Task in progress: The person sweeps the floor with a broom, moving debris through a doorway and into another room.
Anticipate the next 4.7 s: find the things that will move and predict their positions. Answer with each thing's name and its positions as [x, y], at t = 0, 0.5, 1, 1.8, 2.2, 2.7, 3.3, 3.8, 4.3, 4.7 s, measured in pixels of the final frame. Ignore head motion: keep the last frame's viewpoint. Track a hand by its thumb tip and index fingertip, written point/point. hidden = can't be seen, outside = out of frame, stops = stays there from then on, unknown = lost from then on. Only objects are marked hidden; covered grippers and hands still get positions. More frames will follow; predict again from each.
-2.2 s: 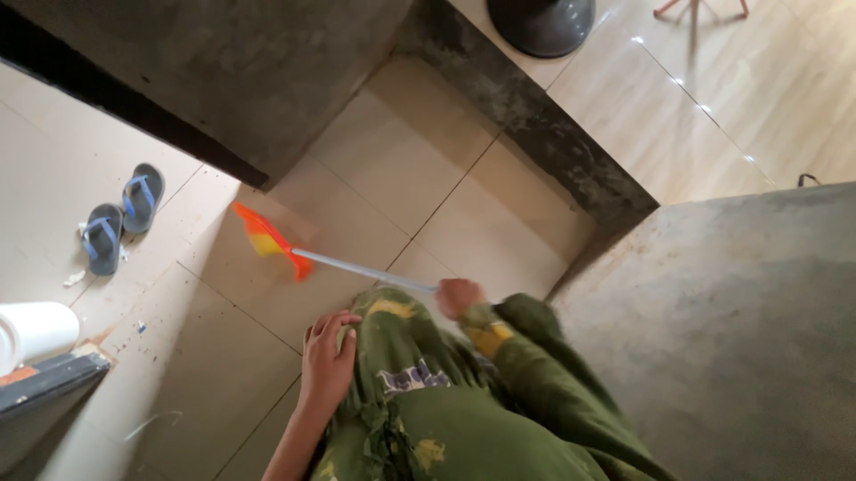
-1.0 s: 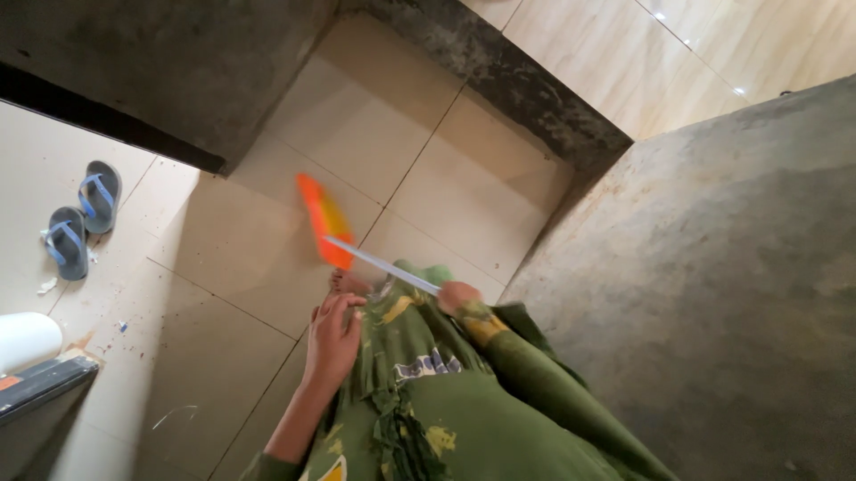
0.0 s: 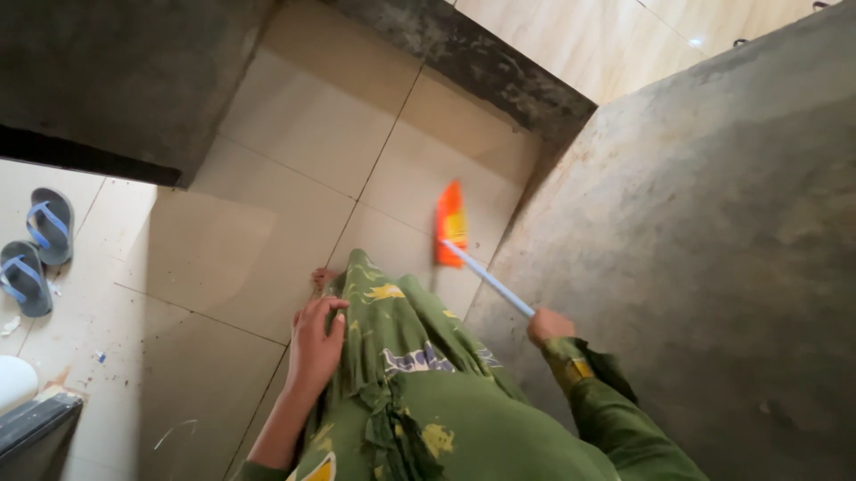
broom with orange and yellow bristles and gray handle: [479, 271] [237, 259] [190, 249] [244, 304] [413, 303] [388, 265] [317, 298] [336, 313] [349, 317] [261, 309]
left hand: [339, 318]/[341, 305] [253, 326]/[250, 311] [206, 347]/[193, 335] [324, 313]/[316, 314] [384, 305]/[376, 314] [418, 303]/[415, 311] [426, 320]/[425, 325] [438, 358]/[434, 364] [472, 349]/[467, 354] [500, 335]/[497, 341]
right hand: [536, 320]/[536, 322] [333, 269]/[341, 268] [279, 238]/[287, 238] [275, 224]/[278, 227] [386, 237]/[383, 236] [360, 219]/[358, 213] [287, 235]/[285, 234] [321, 249]/[320, 244] [335, 248]/[328, 242] [284, 255]/[276, 249]

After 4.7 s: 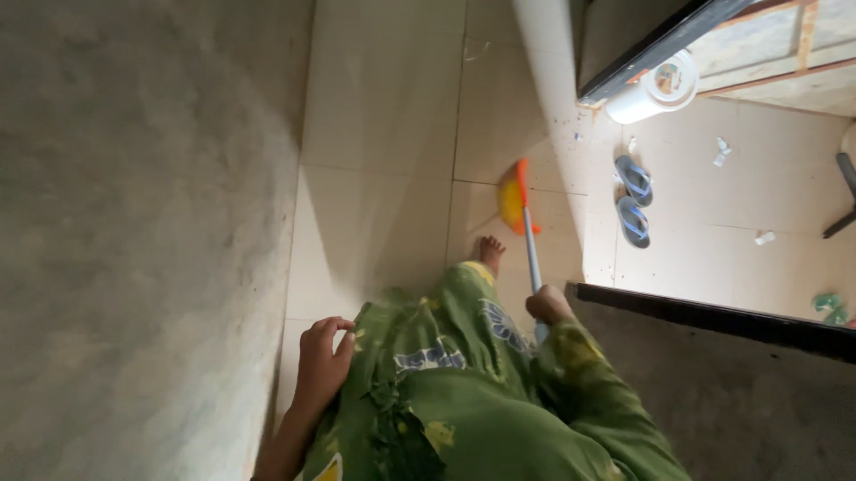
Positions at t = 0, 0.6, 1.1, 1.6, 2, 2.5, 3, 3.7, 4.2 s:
broom with orange and yellow bristles and gray handle: [531, 250] [392, 295] [354, 276] [457, 186] [594, 223] [716, 261] [632, 149] [578, 25] [631, 8]
left hand: [351, 335]/[349, 326] [364, 312]/[359, 301] [369, 322]/[367, 319] [423, 243]/[418, 232] [497, 209]/[494, 201] [550, 183]/[548, 175] [593, 162]/[592, 155] [555, 59]/[552, 56] outside
right hand: [533, 303]/[537, 302] [460, 321]/[468, 324] [376, 289]/[378, 289] [490, 222]/[493, 221] [606, 271]/[602, 272] [698, 292]/[693, 285] [658, 224]/[641, 221] [579, 61]/[577, 70] [625, 41]/[623, 47]

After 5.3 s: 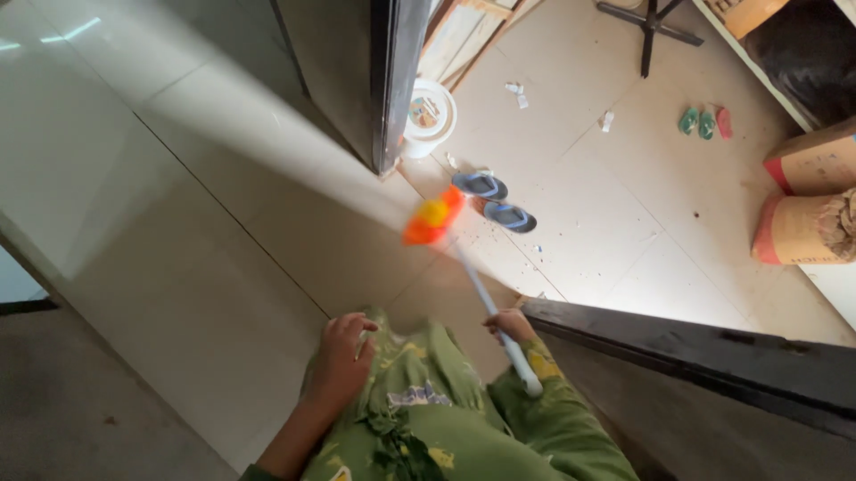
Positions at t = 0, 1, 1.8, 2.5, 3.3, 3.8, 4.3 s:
broom with orange and yellow bristles and gray handle: [476, 283] [426, 321] [500, 356] [541, 321] [326, 379] [265, 438] [126, 409]
left hand: [369, 340]/[371, 328] [377, 352]/[385, 353] [419, 343]/[419, 347] [422, 347]/[418, 345] [307, 421]/[302, 411] outside/[180, 477] [57, 432]/[51, 422]
right hand: [482, 319]/[486, 324] [465, 376]/[463, 368] [530, 419]/[531, 409] [555, 393]/[542, 376] [380, 392]/[384, 390] [299, 412]/[308, 400] [185, 370]/[193, 356]

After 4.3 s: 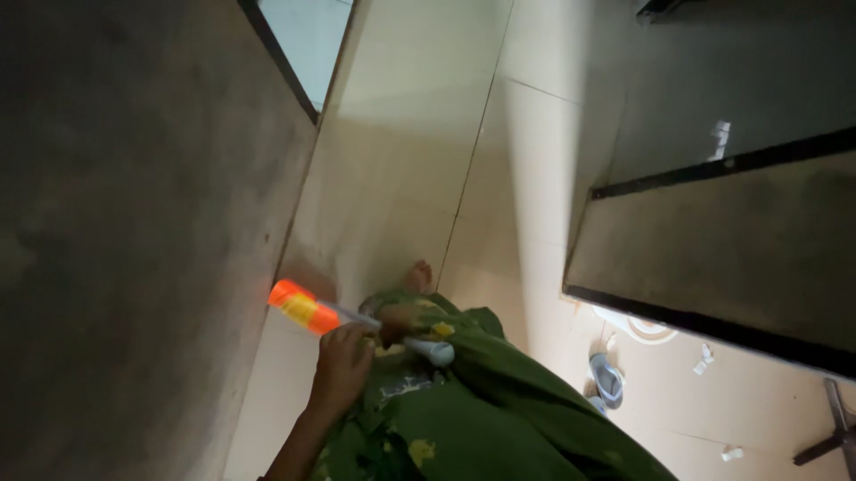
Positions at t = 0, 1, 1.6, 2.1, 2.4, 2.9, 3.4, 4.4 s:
broom with orange and yellow bristles and gray handle: [350, 315] [507, 207] [502, 83] [548, 248] [525, 234] [459, 189] [535, 332] [580, 247]
left hand: [370, 347]/[369, 330] [432, 123]/[436, 115] [470, 35]/[483, 37] [492, 68]/[505, 71] [519, 108]/[534, 111] [523, 156]/[536, 157] [547, 189]/[560, 192] [660, 166]/[667, 173]
right hand: [407, 341]/[418, 336] [510, 261]/[509, 264] [483, 110]/[483, 121] [526, 260]/[514, 270] [477, 266]/[478, 271] [451, 219]/[453, 218] [496, 356]/[493, 358] [552, 253]/[552, 260]

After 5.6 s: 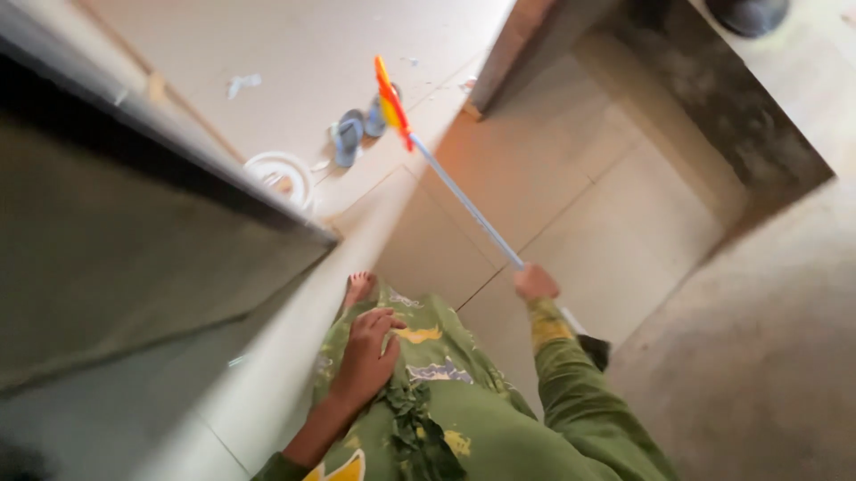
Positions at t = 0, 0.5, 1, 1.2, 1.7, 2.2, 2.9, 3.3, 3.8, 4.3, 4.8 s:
broom with orange and yellow bristles and gray handle: [464, 200] [550, 361] [536, 461] [483, 428] [446, 389] [430, 224] [615, 398] [624, 367] [516, 217] [643, 298] [680, 270]
left hand: [394, 339]/[399, 325] [423, 263]/[432, 259] [439, 220]/[448, 218] [449, 224]/[460, 221] [426, 177]/[435, 172] [423, 211]/[433, 204] [510, 175]/[520, 157] [515, 155]/[520, 135] [571, 188]/[576, 170] [612, 145]/[609, 141] [609, 91]/[607, 84]
right hand: [518, 271]/[523, 271] [571, 429]/[566, 440] outside [462, 463]/[460, 472] [434, 457]/[433, 462] [424, 284]/[424, 287] [609, 462]/[608, 473] [622, 405]/[620, 414] [537, 266]/[538, 270] [665, 372]/[657, 384] [673, 292]/[671, 299]

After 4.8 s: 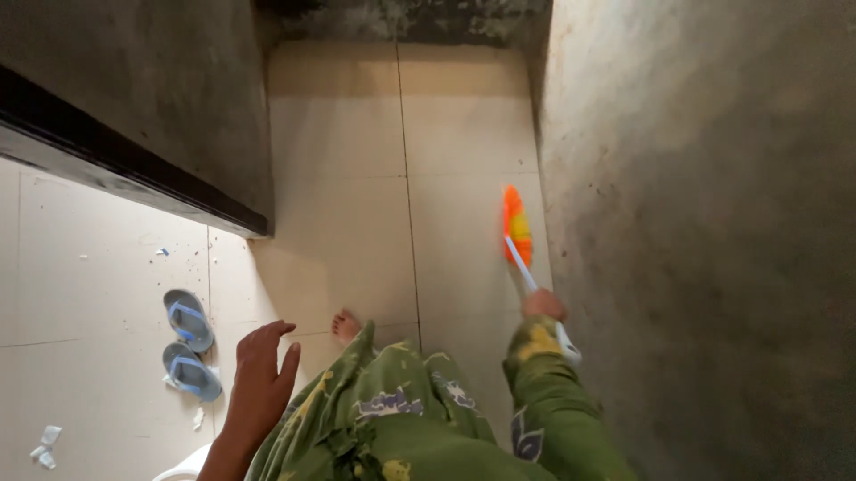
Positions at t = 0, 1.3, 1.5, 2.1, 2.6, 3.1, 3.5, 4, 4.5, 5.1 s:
broom with orange and yellow bristles and gray handle: [523, 270] [560, 132] [520, 118] [518, 65] [513, 12] [386, 7] outside [348, 59] [390, 9] [351, 86]
left hand: [295, 348]/[290, 329] [352, 128]/[351, 119] [356, 116]/[352, 107] [353, 70]/[341, 59] [352, 69]/[336, 61] [339, 82]/[324, 71] [338, 108]/[322, 102] [336, 117]/[319, 112] [330, 128]/[307, 123] [322, 222]/[302, 214]
right hand: [534, 297]/[540, 301] [577, 154]/[580, 158] [547, 146]/[547, 153] [579, 86]/[582, 93] [535, 22]/[540, 28] [422, 20]/[424, 25] outside [394, 82]/[394, 73] outside [395, 104]/[403, 106]

